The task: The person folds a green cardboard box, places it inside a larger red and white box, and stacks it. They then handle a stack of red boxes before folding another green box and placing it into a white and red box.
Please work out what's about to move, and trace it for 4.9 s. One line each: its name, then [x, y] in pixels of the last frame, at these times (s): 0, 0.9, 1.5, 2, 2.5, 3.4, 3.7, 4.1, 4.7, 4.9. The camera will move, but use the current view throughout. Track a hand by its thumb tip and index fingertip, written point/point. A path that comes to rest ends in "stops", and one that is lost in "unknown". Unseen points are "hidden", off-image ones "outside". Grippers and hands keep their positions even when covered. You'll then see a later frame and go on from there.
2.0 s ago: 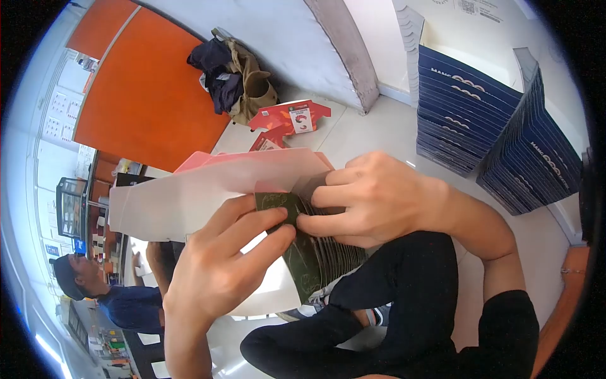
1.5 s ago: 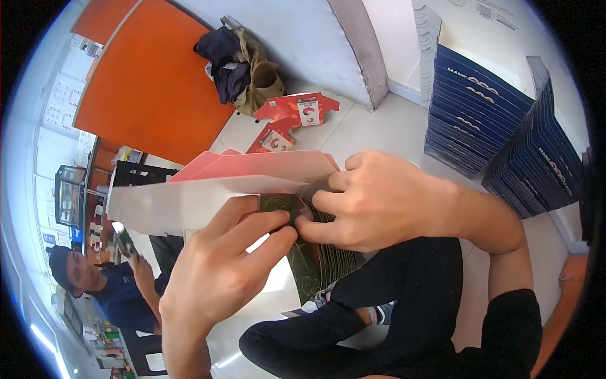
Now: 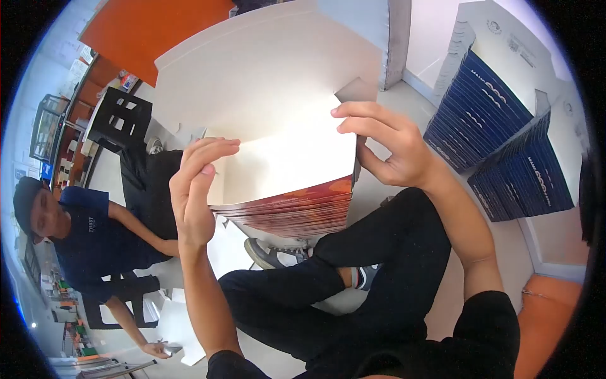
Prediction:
stack of nested red and green boxes: [284, 204] [272, 218] [273, 228] [274, 224] [273, 226] [290, 200] [283, 184] [290, 177] [285, 186] [273, 205]
single red and green box with white inside: [279, 152] [263, 173] [256, 180] [255, 176] [256, 182] hidden hidden hidden hidden hidden
left hand: [208, 171]/[231, 150] [196, 192]/[220, 157] [192, 205]/[209, 169] [189, 216]/[216, 184] [185, 214]/[211, 213] [252, 229]/[257, 205] [244, 232]/[249, 212] [188, 213]/[200, 197] [237, 209]/[230, 205] [226, 218]/[202, 202]
right hand: [360, 139]/[343, 130] [353, 172]/[314, 163] [338, 162]/[294, 153] [321, 158]/[311, 138] [316, 176]/[313, 154] [308, 108]/[292, 113] [308, 98]/[301, 104] [298, 92]/[288, 94] [316, 113]/[306, 101] [342, 160]/[335, 111]

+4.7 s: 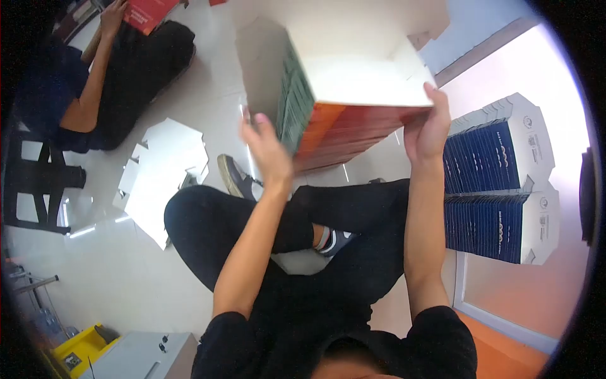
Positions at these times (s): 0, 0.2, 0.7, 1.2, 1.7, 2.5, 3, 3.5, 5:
stack of nested red and green boxes: [346, 114] [344, 122] [421, 235] [428, 230] [424, 226] [412, 218] [409, 216] [404, 213] [382, 205]
left hand: [266, 109]/[246, 104] [267, 108]/[240, 77] [326, 216]/[340, 182] [329, 216]/[341, 187] [329, 215]/[339, 185] [329, 217]/[341, 188] [330, 216]/[333, 176] [326, 212]/[326, 173] [325, 215]/[326, 174]
right hand: [432, 80]/[411, 65] [443, 125]/[431, 89] [483, 261]/[534, 271] [471, 280]/[504, 281] [482, 317]/[487, 268] [472, 303]/[477, 254] [467, 302]/[475, 249] [467, 296]/[468, 246] [437, 268]/[453, 231]

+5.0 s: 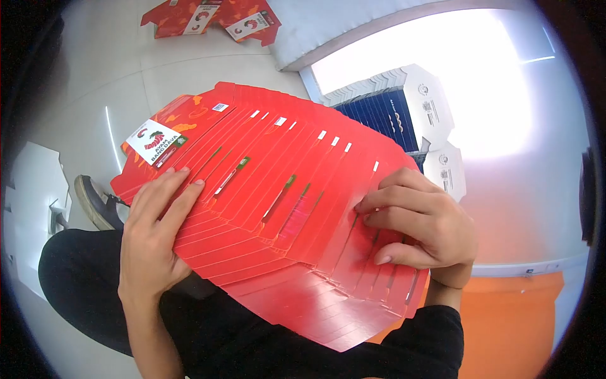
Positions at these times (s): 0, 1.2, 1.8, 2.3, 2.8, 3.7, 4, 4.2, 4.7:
stack of nested red and green boxes: [279, 208] [268, 209] [265, 209] [260, 211] [254, 209] [241, 206] [235, 205] stops
left hand: [207, 233]/[196, 181] [207, 235]/[197, 183] [205, 234]/[194, 182] [206, 235]/[195, 184] [203, 236]/[192, 185] [202, 236]/[195, 183] [205, 236]/[190, 177] [204, 235]/[185, 175] [206, 236]/[185, 171]
right hand: [373, 268]/[377, 220] [348, 242]/[343, 195] [329, 226]/[325, 193] [318, 223]/[306, 181] [297, 207]/[292, 181] [279, 195]/[267, 170] [276, 192]/[263, 169] [271, 194]/[256, 167] [252, 180]/[241, 159]

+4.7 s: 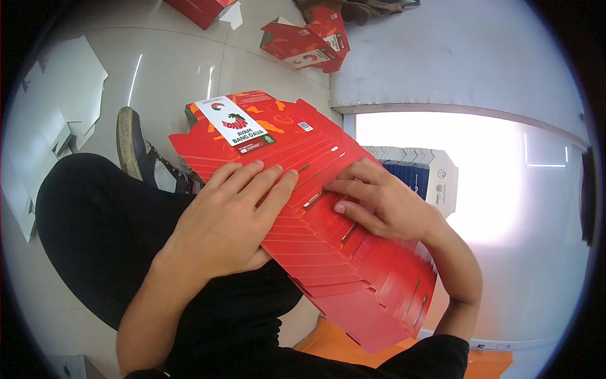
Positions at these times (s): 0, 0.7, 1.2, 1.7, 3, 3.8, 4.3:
stack of nested red and green boxes: [317, 218] [317, 218] [315, 217] [316, 217] [313, 214] [330, 165] [286, 77]
left hand: [274, 237]/[290, 173] [272, 234]/[292, 162] [268, 234]/[274, 185] [268, 234]/[274, 185] [269, 234]/[274, 185] [297, 113]/[287, 92] [265, 48]/[246, 43]
right hand: [341, 206]/[331, 185] [328, 195]/[322, 169] [321, 185]/[318, 169] [316, 182]/[314, 169] [302, 170]/[290, 150] [522, 203]/[525, 177] [414, 113]/[418, 102]

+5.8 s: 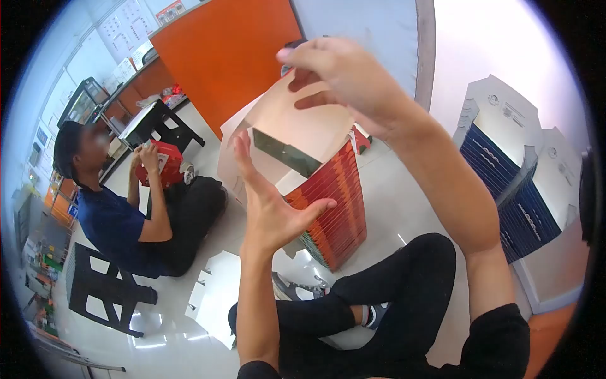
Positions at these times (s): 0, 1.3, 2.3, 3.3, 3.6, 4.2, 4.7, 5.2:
stack of nested red and green boxes: [327, 208] [327, 208] [357, 200] [371, 211] [371, 210] [378, 214] [370, 214] [361, 214]
single red and green box with white inside: [289, 147] [306, 145] [293, 147] [315, 151] [311, 154] [331, 167] [339, 173] [335, 177]
left hand: [328, 198]/[234, 137] [326, 193]/[244, 149] [305, 195]/[273, 184] [308, 186]/[277, 208] [300, 197]/[264, 203] [326, 130]/[353, 127] [343, 144]/[359, 146] [343, 149]/[353, 150]
right hand: [283, 50]/[286, 62] [359, 66]/[359, 49] [357, 154]/[339, 137] [364, 165]/[352, 143] [365, 165]/[358, 153] [372, 163]/[365, 162] [365, 171]/[366, 166] [360, 172]/[366, 170]

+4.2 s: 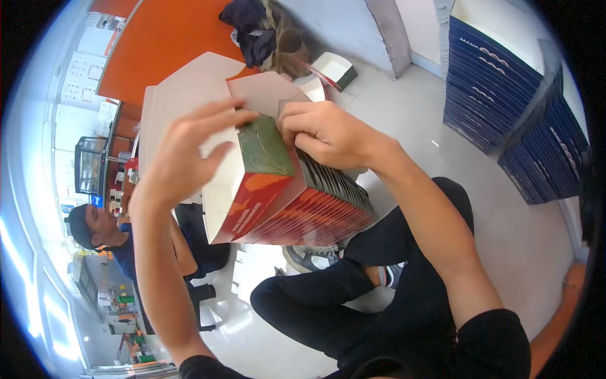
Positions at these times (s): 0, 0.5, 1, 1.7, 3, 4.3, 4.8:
stack of nested red and green boxes: [312, 208] [308, 206] [296, 209] [293, 209] [296, 214] [244, 262] [282, 244]
single red and green box with white inside: [237, 175] [251, 174] [249, 182] [249, 174] [241, 177] hidden hidden
left hand: [211, 140]/[243, 114] [240, 141]/[263, 131] [240, 149]/[255, 141] [247, 158]/[262, 143] [286, 203]/[289, 158] [206, 224]/[206, 212] [304, 264]/[293, 250]
right hand: [296, 138]/[291, 137] [295, 148]/[294, 141] [288, 153]/[295, 147] [298, 162]/[294, 154] [307, 167]/[284, 144] [275, 160]/[264, 149] [390, 182]/[361, 117]

